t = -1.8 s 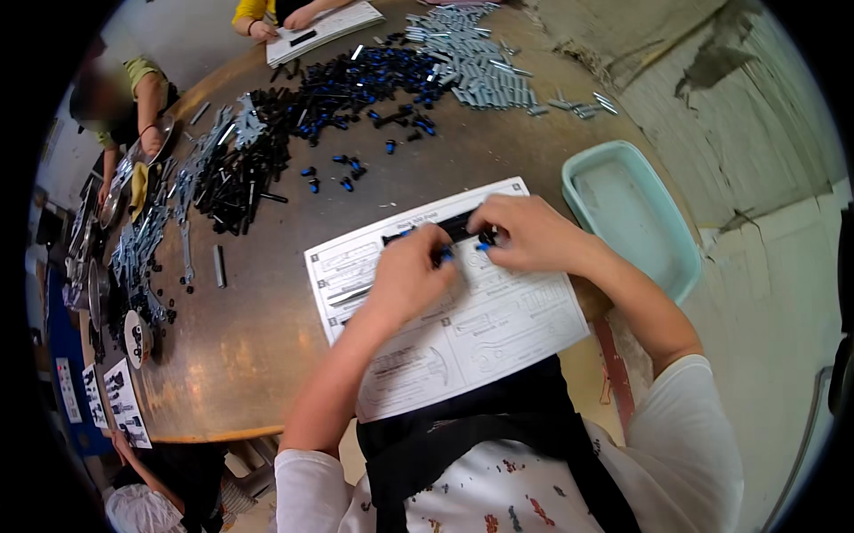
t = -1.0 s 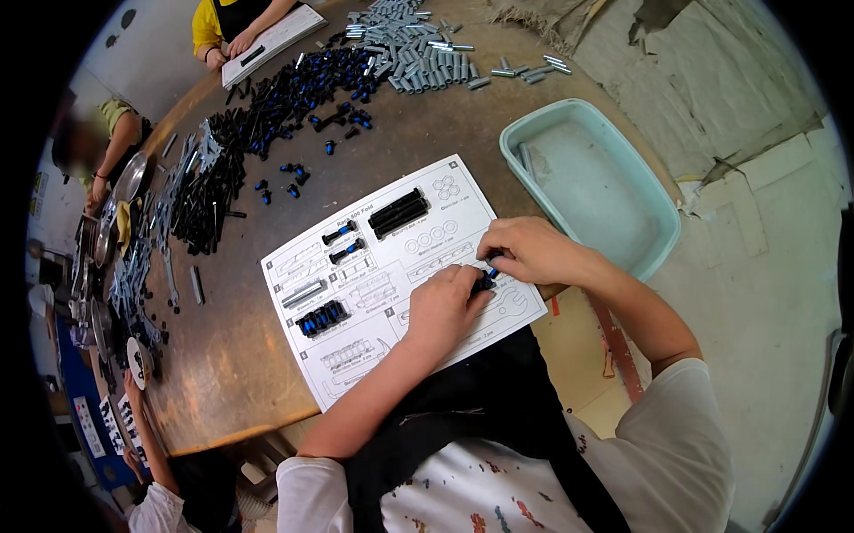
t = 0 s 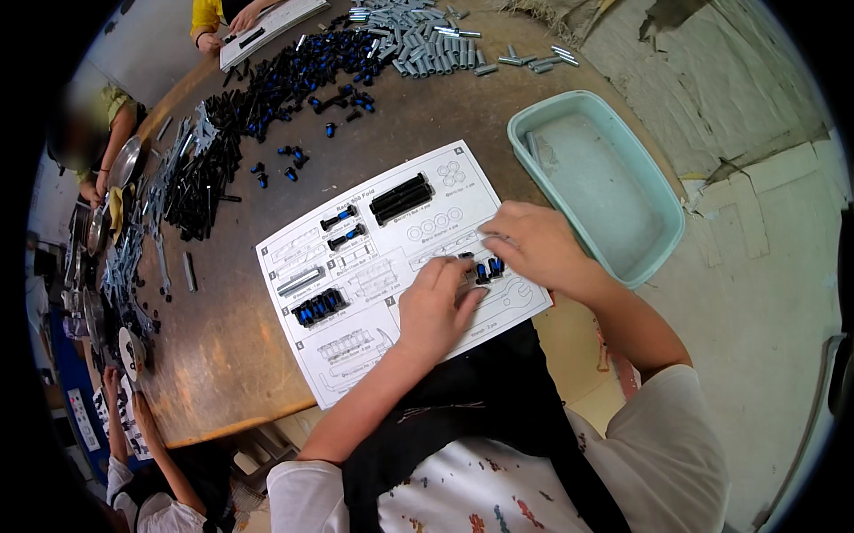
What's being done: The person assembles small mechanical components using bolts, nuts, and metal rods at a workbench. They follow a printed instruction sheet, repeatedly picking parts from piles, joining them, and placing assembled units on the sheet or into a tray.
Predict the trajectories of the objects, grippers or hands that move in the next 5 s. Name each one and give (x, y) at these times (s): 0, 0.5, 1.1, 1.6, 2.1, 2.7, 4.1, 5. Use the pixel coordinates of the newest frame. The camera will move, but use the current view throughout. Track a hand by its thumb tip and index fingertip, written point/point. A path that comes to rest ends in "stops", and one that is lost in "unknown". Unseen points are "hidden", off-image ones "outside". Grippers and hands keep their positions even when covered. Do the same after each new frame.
bunch of silver metal spacers: hidden hidden hidden hidden (553, 69) (562, 66) (373, 280) (370, 286)
bunch of silver metal spacers: hidden hidden hidden hidden hidden hidden (520, 43) (555, 57)
left hand: (481, 292)/(471, 268) (482, 288)/(470, 239) (494, 283)/(483, 237) (493, 291)/(484, 239) (247, 329)/(242, 321) (249, 338)/(249, 333) (257, 337)/(256, 331) (247, 352)/(247, 348)
right hand: (490, 245)/(490, 233) (494, 259)/(491, 250) (512, 274)/(501, 250) (513, 280)/(498, 245) (552, 81)/(547, 72) (564, 79)/(564, 73) (400, 286)/(399, 282) (568, 71)/(562, 57)

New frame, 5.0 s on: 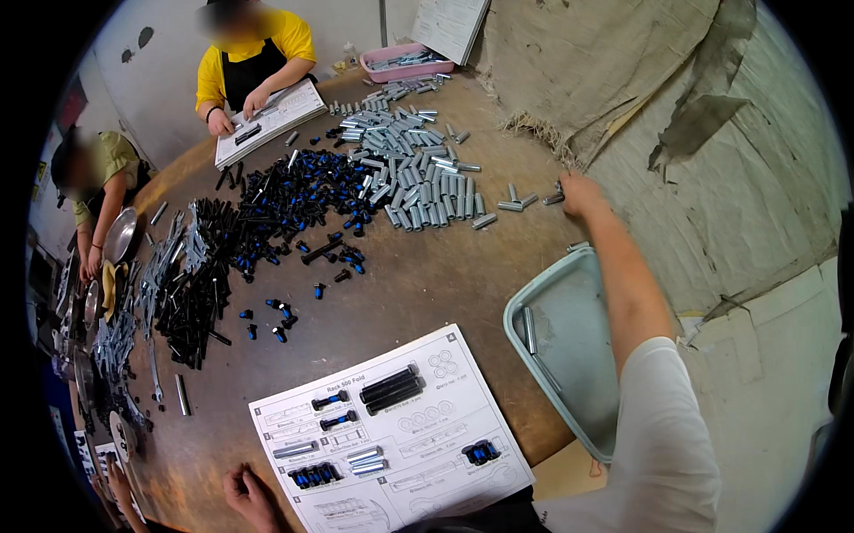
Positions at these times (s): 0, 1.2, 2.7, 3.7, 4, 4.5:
bunch of silver metal spacers: (559, 192) (420, 464) (431, 455) stops
few silver metal spacers: hidden hidden (558, 209) (437, 480) (424, 477) (421, 488)
left hand: (243, 471)/(243, 468) (423, 453)/(418, 437) (248, 481)/(259, 485) (421, 476)/(414, 459) (405, 481)/(403, 470) (411, 489)/(407, 489)
right hand: (570, 199)/(564, 181) (449, 427)/(429, 413) (563, 215)/(561, 208) (464, 475)/(458, 467) (449, 482)/(443, 473) (443, 483)/(438, 482)

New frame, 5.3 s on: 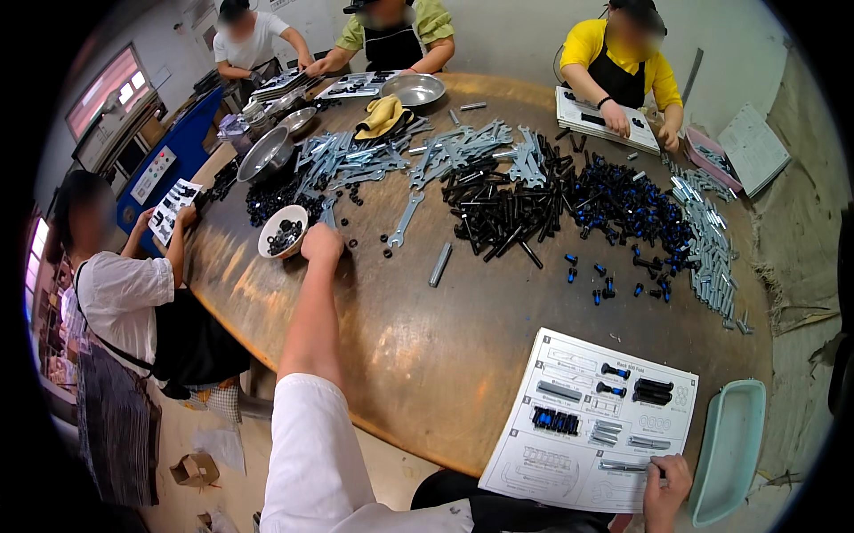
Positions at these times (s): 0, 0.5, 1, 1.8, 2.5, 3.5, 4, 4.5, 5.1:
flat silver wrench: (328, 213) (330, 209) (509, 260) (642, 420) (632, 420) (612, 501) (637, 509) (645, 493) (645, 493)
flat silver wrench: (406, 219) (406, 219) (406, 219) (406, 213) (601, 397) (610, 501) (635, 509) (645, 494) (645, 494)
left hand: (337, 231)/(326, 236) (342, 227)/(331, 226) (480, 280)/(490, 263) (401, 225)/(395, 221) (593, 405)/(608, 388) (585, 508)/(590, 486) (575, 508)/(581, 483) (459, 482)/(461, 473) (482, 510)/(466, 490)
right hand: (655, 469)/(656, 466) (635, 468)/(637, 465) (636, 406)/(649, 372) (639, 442)/(648, 422) (619, 433)/(632, 414) (623, 508)/(623, 497) (703, 392)/(701, 377) (705, 378)/(701, 376) (681, 365)/(674, 353)

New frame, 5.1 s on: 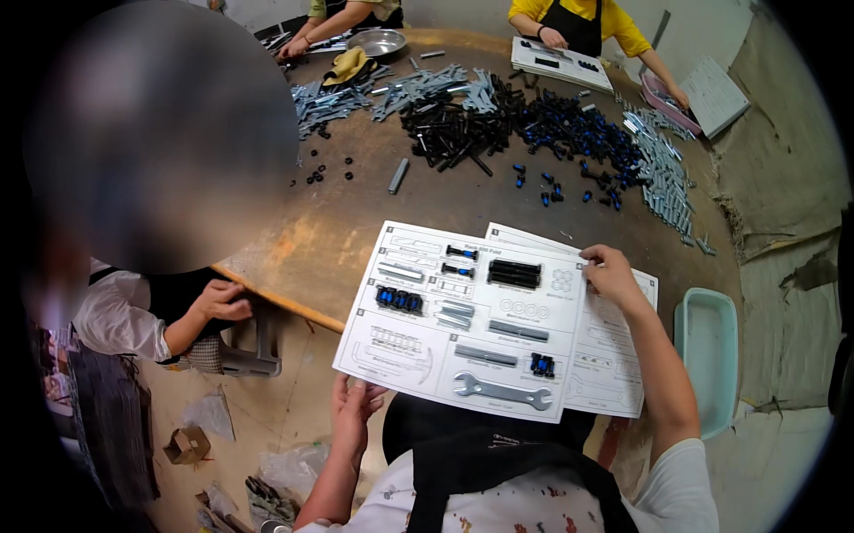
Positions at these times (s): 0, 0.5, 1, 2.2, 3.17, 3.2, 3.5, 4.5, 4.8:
printed parts sheet: (467, 317) (444, 310) (381, 298) (260, 219) hidden hidden hidden hidden hidden
bunch of long black bolts: hidden hidden hidden (510, 172) (644, 279) (643, 280) (625, 284) (633, 283) (633, 285)
left hand: (359, 379)/(355, 364) (333, 393)/(326, 368) (328, 374)/(322, 358) (489, 172)/(488, 172) (631, 279)/(630, 275) (631, 280)/(630, 276) (608, 282)/(617, 277) (617, 313)/(614, 269) (618, 296)/(619, 271)
right hand: (587, 268)/(581, 256) (528, 253)/(521, 250) (497, 245)/(488, 233) (518, 190)/(524, 187) (646, 289)/(652, 285) (643, 290)/(649, 286) (629, 285)/(630, 279) (634, 273)/(630, 268) (639, 283)/(637, 274)

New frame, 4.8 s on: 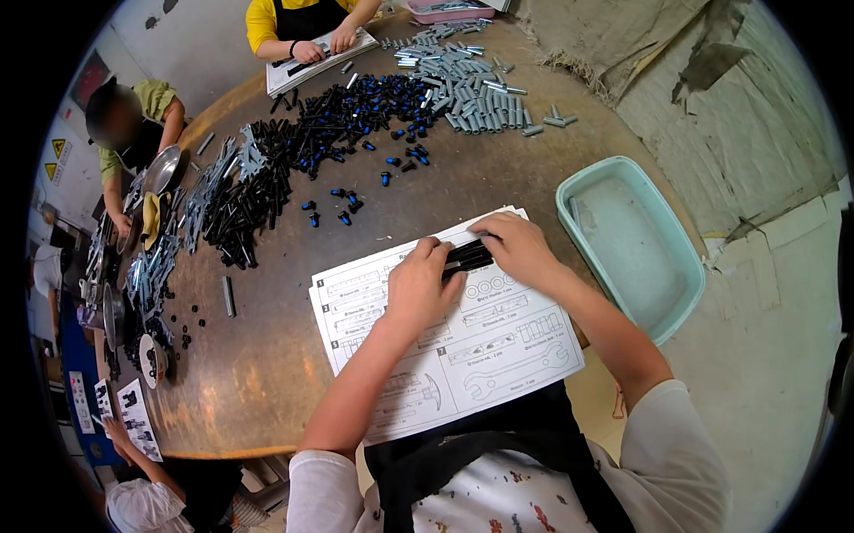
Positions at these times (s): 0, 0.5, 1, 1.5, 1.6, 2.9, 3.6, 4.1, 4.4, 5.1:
bunch of short blue-tipped bolts: hidden hidden (346, 201) (351, 207) (354, 207) (544, 320) (545, 330) (538, 326) stops
left hand: (463, 280)/(445, 247) (465, 276)/(450, 246) (452, 278)/(442, 249) (354, 222)/(348, 205) (360, 218)/(353, 204) (530, 326)/(524, 314) (541, 348)/(526, 338) (530, 342)/(526, 301) (536, 345)/(532, 303) (491, 350)/(477, 304)
right hand: (487, 241)/(476, 230) (492, 270)/(496, 219) (494, 264)/(486, 226) (429, 163)/(428, 153) (427, 160)/(427, 153) (556, 326)/(553, 314) (561, 341)/(558, 337) (551, 341)/(541, 314) (553, 343)/(543, 320) (563, 333)/(558, 292)

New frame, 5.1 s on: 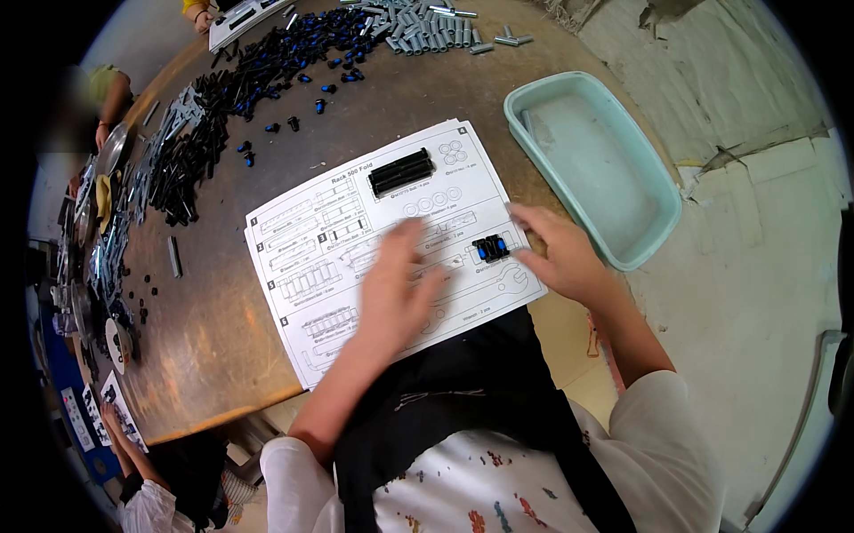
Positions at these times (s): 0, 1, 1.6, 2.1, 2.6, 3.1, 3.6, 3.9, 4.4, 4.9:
handful of blue-tipped bolts: hidden (339, 27) (350, 26) (312, 47) (259, 147) (289, 159) (298, 156) (295, 157) (307, 154) (309, 197)
single silver metal spacer: hidden hidden hidden hidden hidden (324, 146) (321, 147) (320, 142) (330, 136) (343, 130)
left hand: (442, 275)/(421, 223) (276, 319)/(267, 298) (266, 271)/(260, 259) (267, 276)/(258, 261) (258, 271)/(257, 262) (298, 171)/(290, 169) (309, 171)/(297, 169) (293, 173)/(288, 168) (311, 168)/(298, 170) (334, 219)/(327, 206)
right hand: (523, 253)/(514, 207) (473, 166)/(465, 119) (357, 33)/(385, 18) (316, 61)/(324, 42) (304, 180)/(287, 171) (339, 125)/(332, 120) (333, 141)/(326, 140) (338, 137)/(332, 132) (346, 154)/(353, 140) (358, 197)/(354, 187)

